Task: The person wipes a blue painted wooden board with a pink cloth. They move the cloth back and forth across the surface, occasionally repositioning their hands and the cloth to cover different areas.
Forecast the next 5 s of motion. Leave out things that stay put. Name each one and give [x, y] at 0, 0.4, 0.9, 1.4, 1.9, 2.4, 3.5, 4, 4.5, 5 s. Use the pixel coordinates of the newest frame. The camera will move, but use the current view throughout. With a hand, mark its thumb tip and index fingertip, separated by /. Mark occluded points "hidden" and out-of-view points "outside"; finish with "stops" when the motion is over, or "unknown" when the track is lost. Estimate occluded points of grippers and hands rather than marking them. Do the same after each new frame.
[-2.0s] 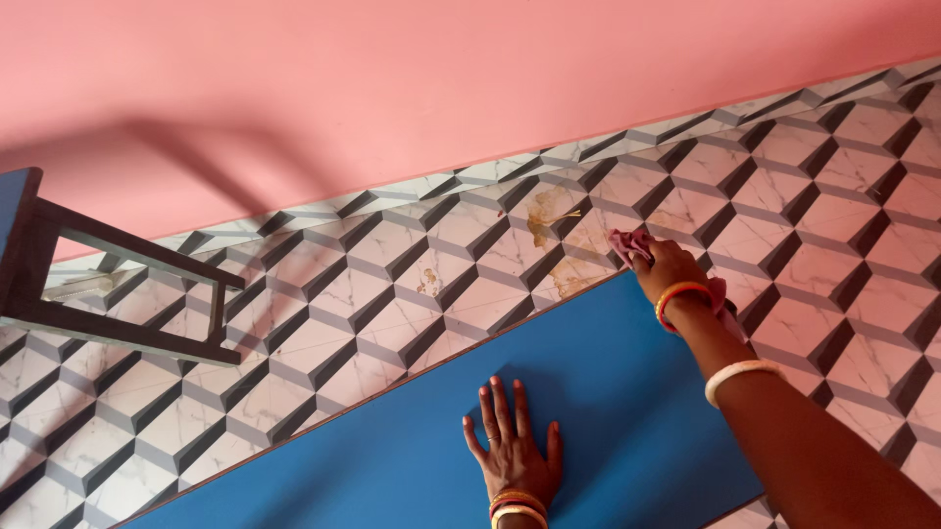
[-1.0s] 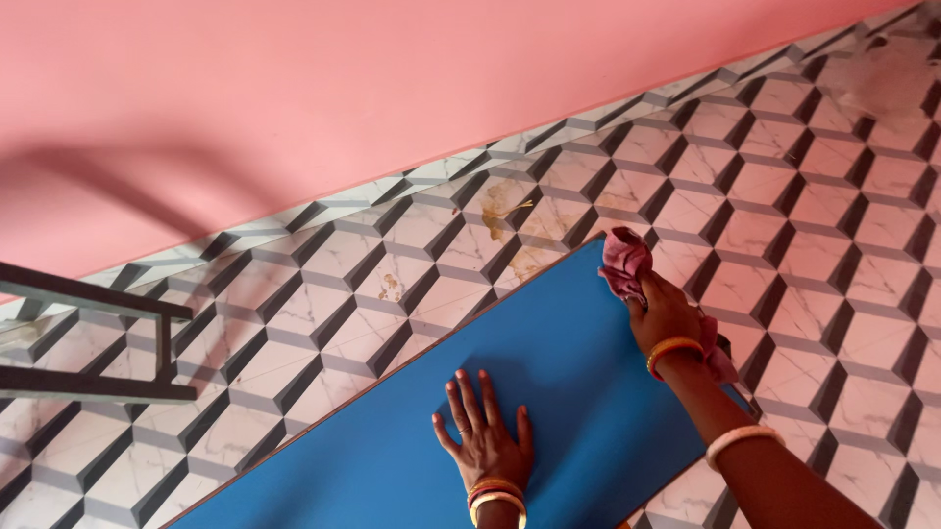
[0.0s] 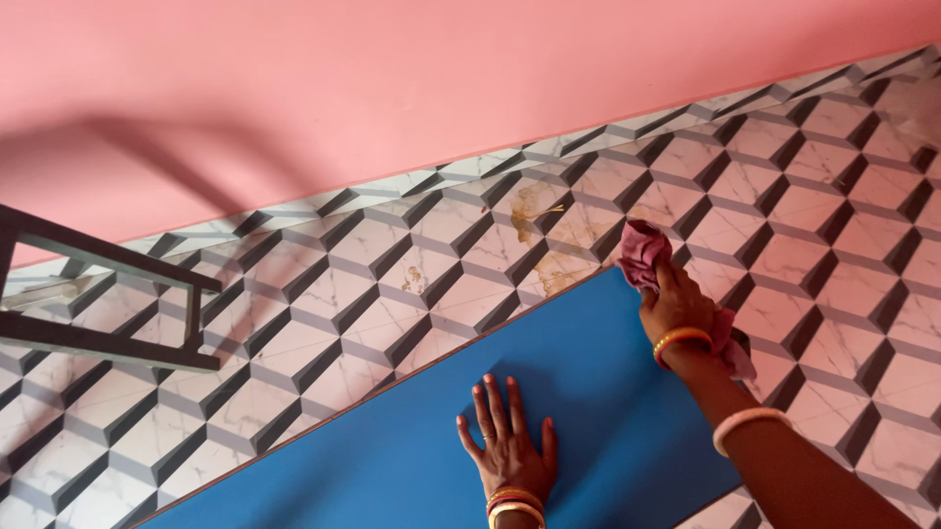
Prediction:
pink cloth: [647, 257] [616, 240] [678, 280] [720, 331] [648, 250] [635, 245] [642, 372] [673, 300] [694, 332] [703, 344]
left hand: [544, 419]/[504, 379] [542, 414]/[501, 375] [557, 421]/[516, 381] [563, 424]/[524, 384] [556, 419]/[518, 380] [554, 419]/[516, 378] [576, 410]/[573, 358] [581, 411]/[581, 362] stops
right hand: [645, 291]/[659, 261] [620, 249]/[629, 227] [678, 313]/[694, 281] [721, 369]/[739, 337] [647, 283]/[661, 253] [639, 272]/[651, 233] [653, 414]/[661, 379] [675, 339]/[689, 300] [690, 369]/[711, 337] [698, 387]/[718, 352]

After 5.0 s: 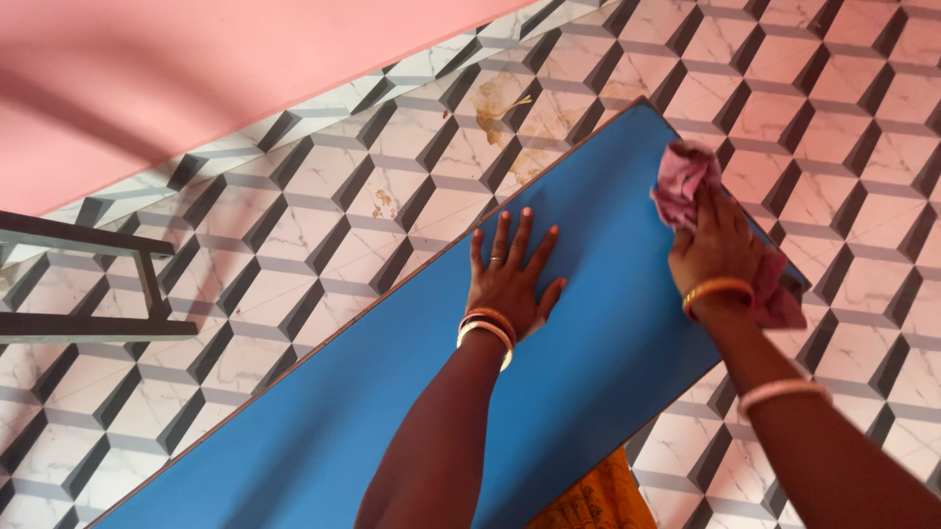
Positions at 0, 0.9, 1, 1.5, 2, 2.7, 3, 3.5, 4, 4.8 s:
pink cloth: [687, 185] [718, 167] [738, 195] [760, 199] [663, 85] [694, 87] [746, 156] [778, 207] [728, 116] [785, 208]
left hand: [561, 281]/[553, 229] [559, 279]/[553, 225] [559, 278]/[555, 224] [564, 272]/[557, 220] [566, 273]/[560, 218] [569, 266]/[566, 211] [574, 274]/[572, 219] [580, 279]/[579, 223] [587, 280]/[584, 226] [582, 276]/[577, 222]
right hand: [684, 233]/[703, 191] [714, 205]/[741, 165] [737, 234]/[763, 199] [761, 238]/[783, 209] [663, 121]/[684, 76] [694, 124]/[720, 78] [743, 193]/[771, 153] [779, 244]/[802, 209] [724, 157]/[752, 113] [790, 238]/[807, 230]

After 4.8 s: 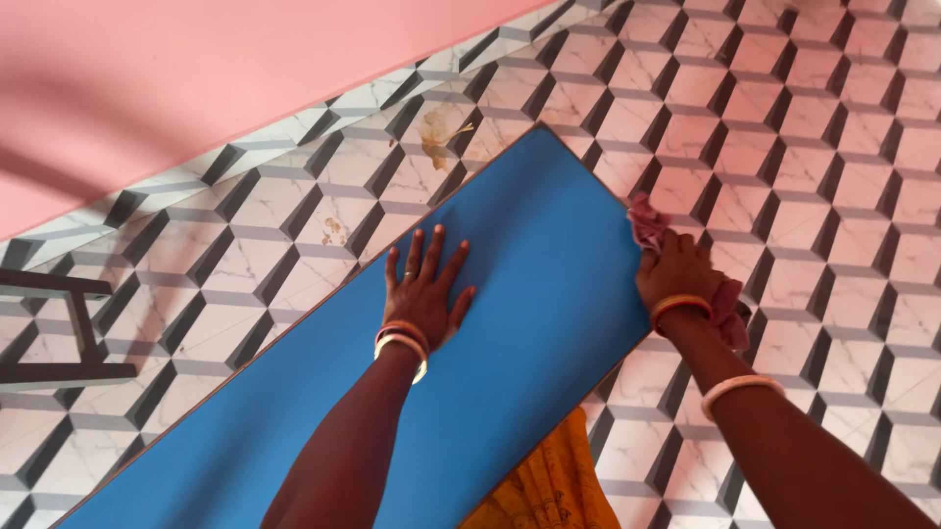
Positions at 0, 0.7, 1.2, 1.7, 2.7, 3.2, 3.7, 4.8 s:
pink cloth: [648, 226] [596, 310] [506, 365] [594, 356] [565, 343] [644, 231] [652, 228] [559, 344]
left hand: [472, 289]/[465, 241] [476, 311]/[464, 268] [469, 372]/[461, 324] [472, 374]/[455, 330] [473, 368]/[461, 319] [469, 369]/[457, 320] [478, 359]/[464, 312] [541, 310]/[554, 294]
right hand: [653, 252]/[669, 245] [600, 354]/[614, 305] [533, 401]/[520, 354] [522, 353]/[505, 334] [572, 377]/[579, 345] [647, 270]/[661, 235] [647, 264]/[665, 234] [560, 322]/[558, 303]

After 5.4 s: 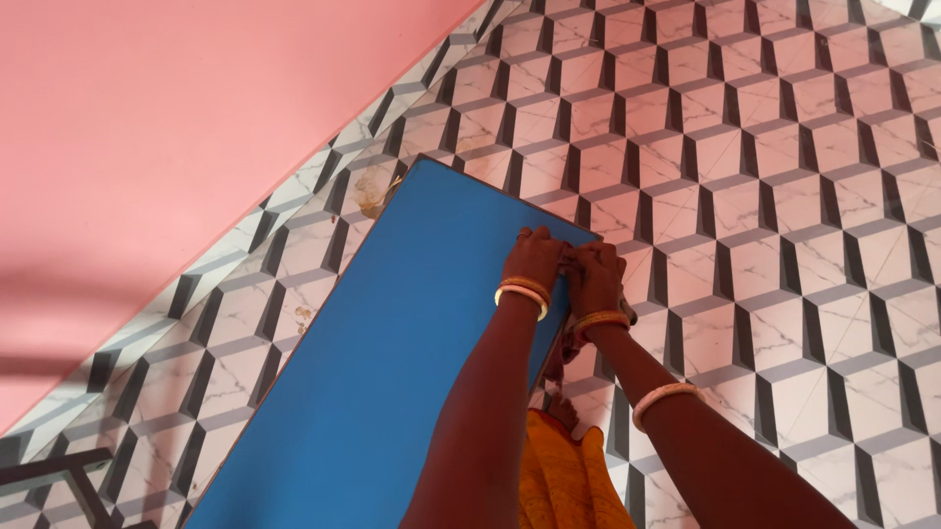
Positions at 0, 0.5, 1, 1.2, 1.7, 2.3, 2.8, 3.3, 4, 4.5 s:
pink cloth: [569, 301] [566, 314] [583, 294] [592, 283] [596, 262] [575, 331] [566, 363] [580, 349] [621, 322] [616, 327]
left hand: [552, 260]/[557, 252] [555, 301]/[560, 284] [571, 277]/[572, 265] [575, 244]/[583, 235] [579, 223]/[578, 216] [564, 319]/[566, 299] [550, 351]/[547, 336] [552, 301]/[552, 283] [543, 298]/[544, 290] [539, 309]/[538, 297]
right hand: [572, 269]/[569, 256] [571, 303]/[568, 288] [584, 280]/[583, 266] [584, 257]/[587, 243] [586, 225]/[594, 217] [573, 314]/[576, 303] [560, 350]/[561, 339] [565, 289]/[565, 284] [567, 296]/[560, 288] [559, 302]/[552, 294]

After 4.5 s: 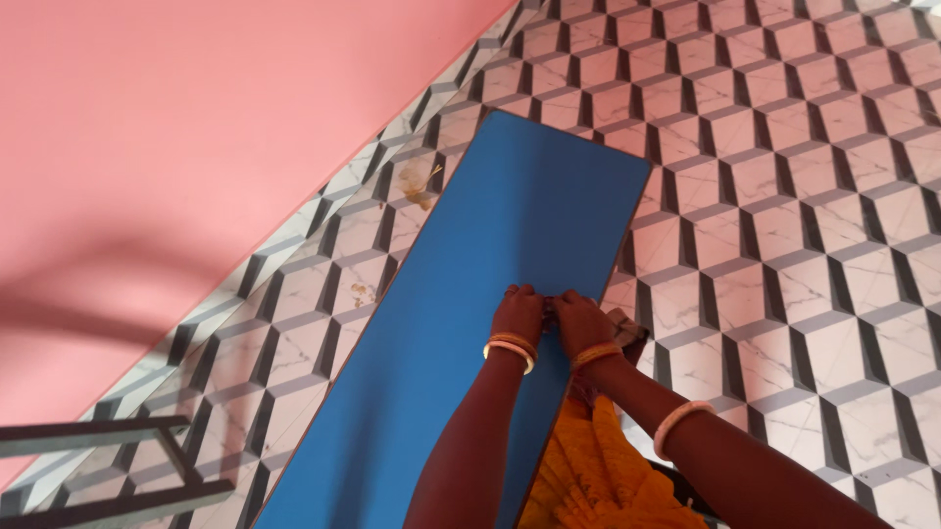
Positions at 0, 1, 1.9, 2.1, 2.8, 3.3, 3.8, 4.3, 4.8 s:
pink cloth: [617, 335] [629, 309] [623, 303] [625, 303] [619, 304] [624, 310] [624, 307] [642, 362] [607, 347]
left hand: [542, 320]/[540, 308] [545, 286]/[547, 277] [542, 300]/[539, 287] [543, 300]/[541, 288] [546, 311]/[540, 295] [533, 313]/[527, 305] [541, 327]/[535, 322] [568, 430]/[559, 420] [544, 431]/[538, 427]
right hand: [560, 312]/[553, 305] [565, 285]/[559, 272] [558, 292]/[550, 283] [561, 293]/[552, 282] [555, 299]/[547, 289] [547, 302]/[539, 296] [547, 311]/[539, 313] [577, 410]/[567, 416] [550, 407]/[544, 420]

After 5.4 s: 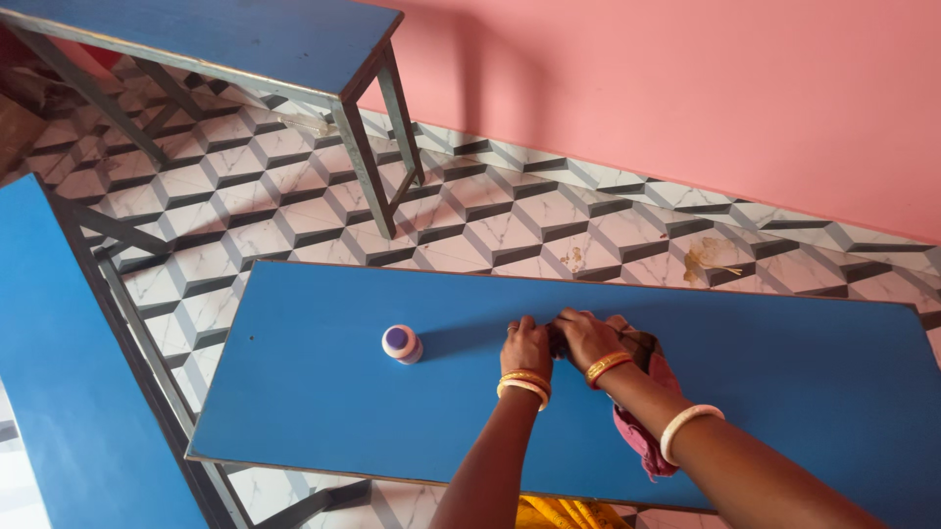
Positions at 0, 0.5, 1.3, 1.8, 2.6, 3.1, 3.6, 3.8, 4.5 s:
pink cloth: [641, 360] [597, 353] [395, 397] [316, 399] [256, 395] [253, 409] [255, 438] [264, 435] [321, 331]
left hand: [545, 344]/[543, 338] [496, 365]/[502, 354] [308, 455]/[303, 449] [219, 440]/[223, 430] [169, 382]/[164, 371] [167, 376]/[159, 368] [163, 410]/[149, 387] [201, 391]/[191, 372] [292, 304]/[260, 289]
right hand: [561, 336]/[554, 335] [525, 347]/[510, 340] [312, 448]/[303, 444] [232, 427]/[229, 429] [178, 363]/[173, 366] [187, 370]/[174, 367] [181, 404]/[161, 391] [212, 385]/[192, 376] [295, 281]/[284, 268]

